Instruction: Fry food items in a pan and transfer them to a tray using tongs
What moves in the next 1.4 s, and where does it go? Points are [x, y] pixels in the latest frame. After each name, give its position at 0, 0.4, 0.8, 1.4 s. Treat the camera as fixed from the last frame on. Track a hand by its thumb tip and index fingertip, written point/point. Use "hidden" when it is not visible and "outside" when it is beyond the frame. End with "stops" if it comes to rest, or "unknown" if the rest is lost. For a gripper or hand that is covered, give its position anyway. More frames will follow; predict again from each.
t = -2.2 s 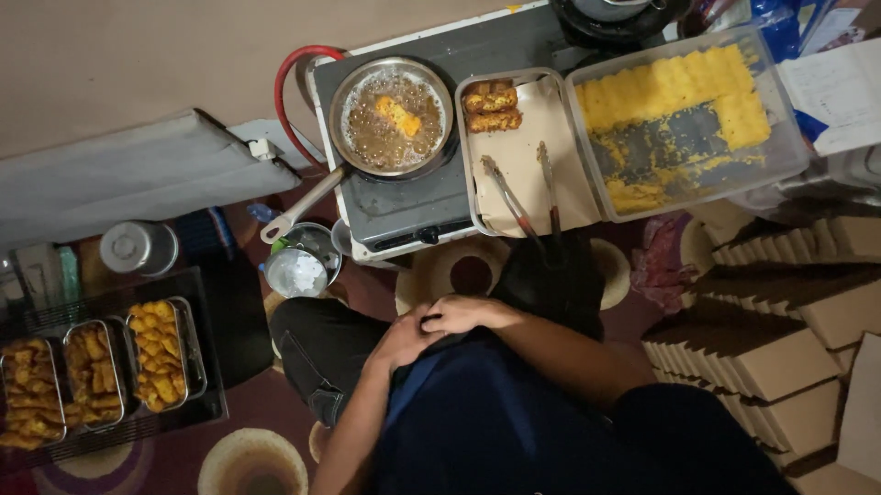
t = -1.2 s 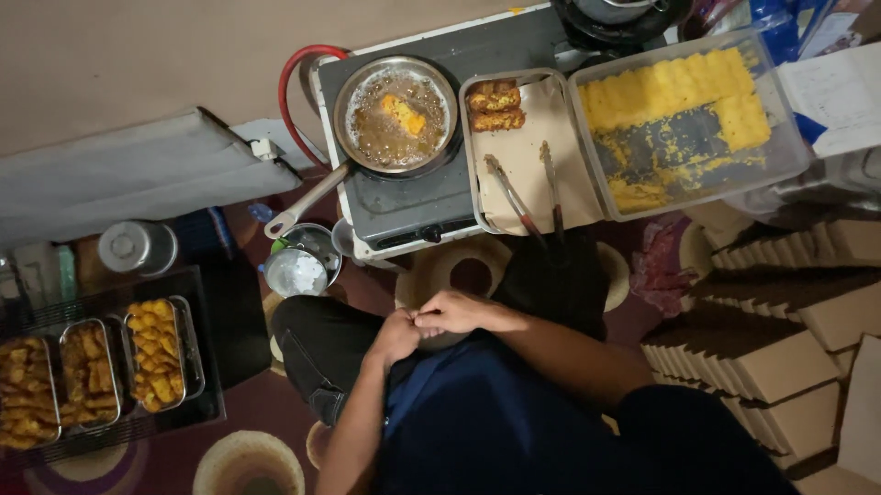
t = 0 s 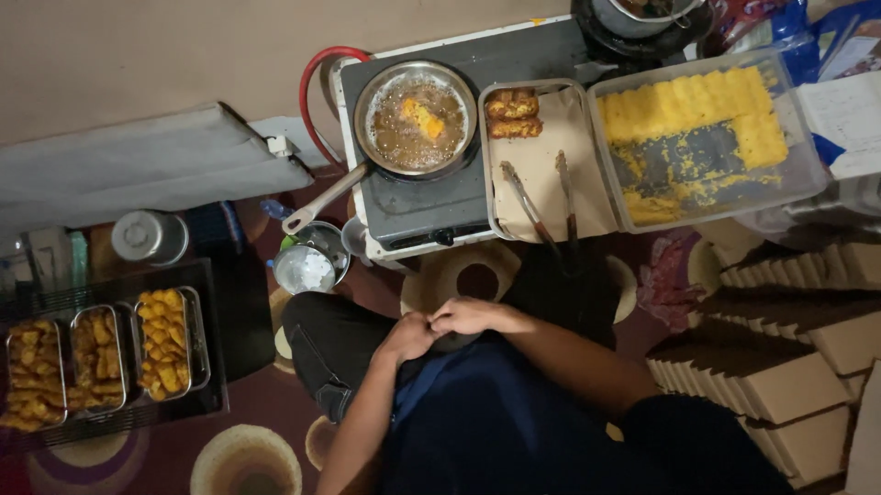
left hand: [445, 330]/[441, 334] [440, 304]/[429, 311] [486, 313]/[475, 297] [485, 316]/[450, 257]
right hand: [431, 329]/[432, 333] [428, 293]/[434, 276] [455, 266]/[419, 296] [460, 242]/[423, 258]

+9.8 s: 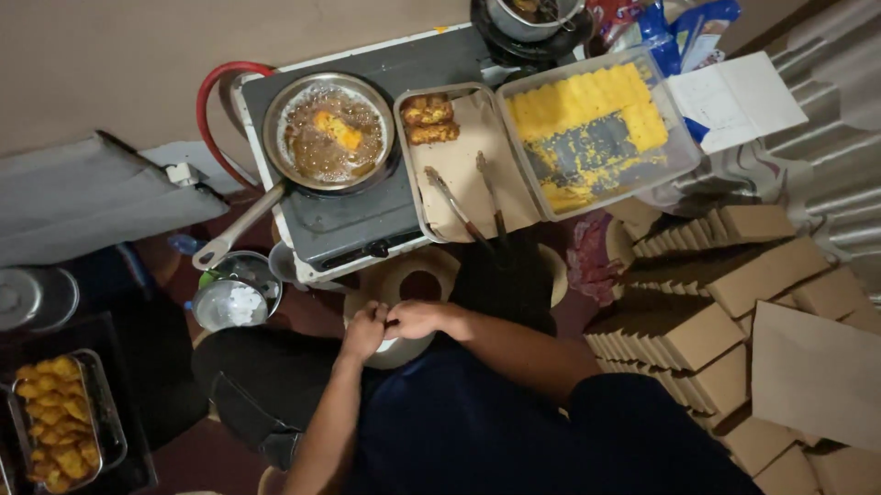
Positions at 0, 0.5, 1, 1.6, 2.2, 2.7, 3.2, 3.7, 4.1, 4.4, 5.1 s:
left hand: [385, 304]/[385, 311] [385, 303]/[385, 310] [386, 304]/[382, 309] [385, 305]/[379, 310] [385, 305]/[382, 309] [388, 313]/[386, 321] [382, 314]/[378, 317] [380, 304]/[386, 323] [383, 297]/[381, 319] [384, 294]/[383, 315] [258, 335]/[199, 354]
right hand: [378, 336]/[388, 331] [375, 334]/[384, 329] [376, 335]/[385, 331] [376, 334]/[386, 332] [376, 333]/[389, 333] [375, 335]/[389, 334] [375, 340]/[384, 340] [379, 336]/[384, 335] [380, 333]/[375, 332] [377, 333]/[375, 330] [468, 237]/[498, 199]

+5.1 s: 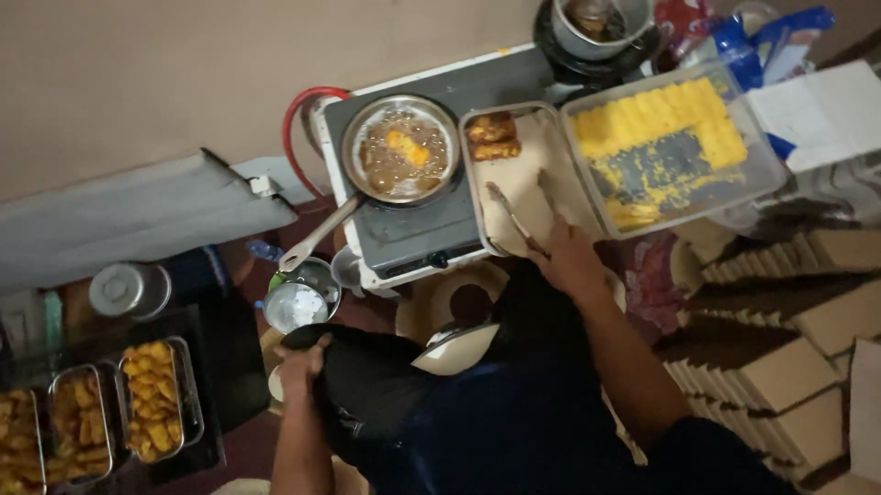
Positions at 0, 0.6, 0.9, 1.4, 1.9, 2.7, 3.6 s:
metal tongs with red and black grips: [520, 228] [489, 199] [461, 171] [456, 175] [441, 163] [450, 141] [435, 166]
right hand: [526, 252]/[557, 216] [497, 219]/[519, 183] [458, 183]/[471, 154] [451, 187]/[465, 153] [444, 168]/[460, 139] [446, 161]/[466, 147] [435, 169]/[456, 162]

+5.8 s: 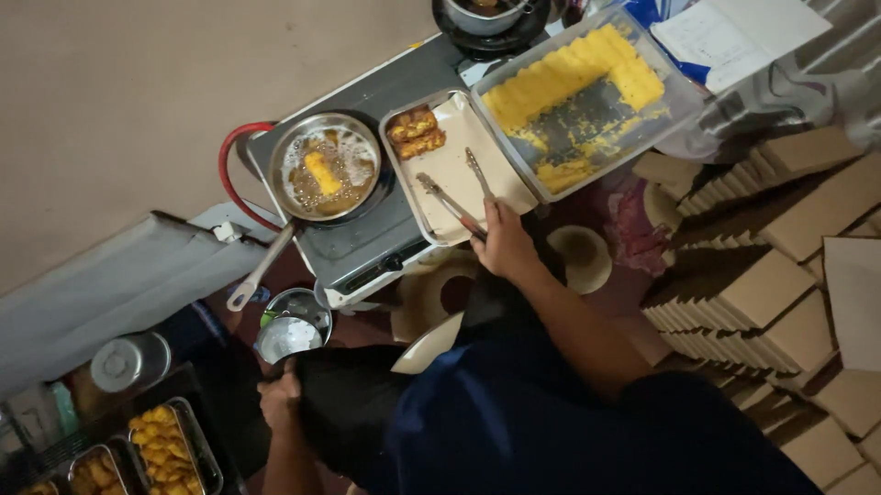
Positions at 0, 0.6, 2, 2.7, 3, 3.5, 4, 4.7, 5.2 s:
left hand: [290, 358]/[268, 390] [389, 344]/[358, 345] [418, 334]/[412, 328] [394, 328]/[394, 321] [396, 330]/[394, 323] [404, 317]/[409, 327] [424, 303]/[421, 298] [431, 301]/[416, 271] [448, 322]/[430, 316]
right hand: [473, 239]/[486, 201] [418, 367]/[410, 342] [409, 304]/[410, 309] [408, 289]/[407, 290] [415, 340]/[417, 341] [394, 311]/[404, 323] [410, 307]/[419, 316] [406, 280]/[377, 293] [398, 296]/[396, 319]

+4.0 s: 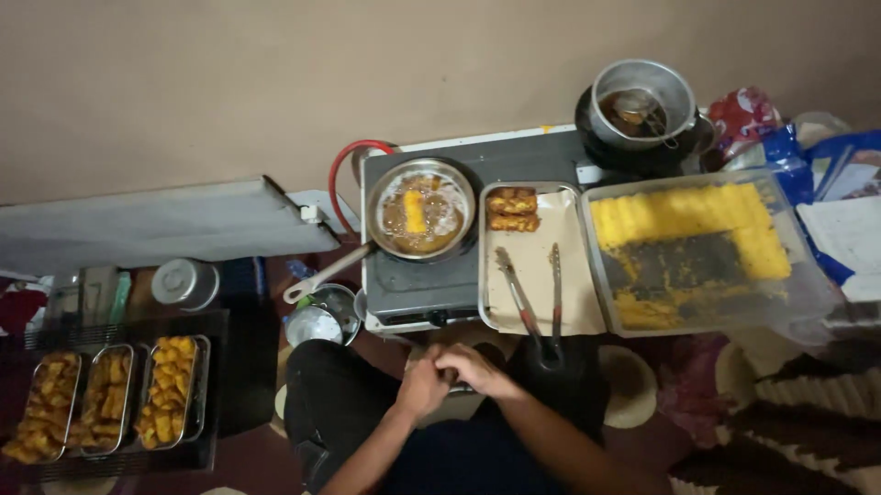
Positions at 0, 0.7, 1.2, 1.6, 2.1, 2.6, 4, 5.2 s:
left hand: [452, 369]/[452, 362] [460, 372]/[459, 337] [466, 398]/[452, 382] [439, 398]/[434, 393] [435, 400]/[432, 407] [438, 387]/[450, 378] [351, 366]/[417, 333] [354, 391]/[332, 369]
right hand: [438, 365]/[443, 378] [447, 343]/[414, 340] [432, 353]/[420, 372] [428, 353]/[424, 383] [419, 364]/[432, 406] [402, 402]/[405, 394] [394, 421]/[372, 380] [512, 331]/[552, 283]

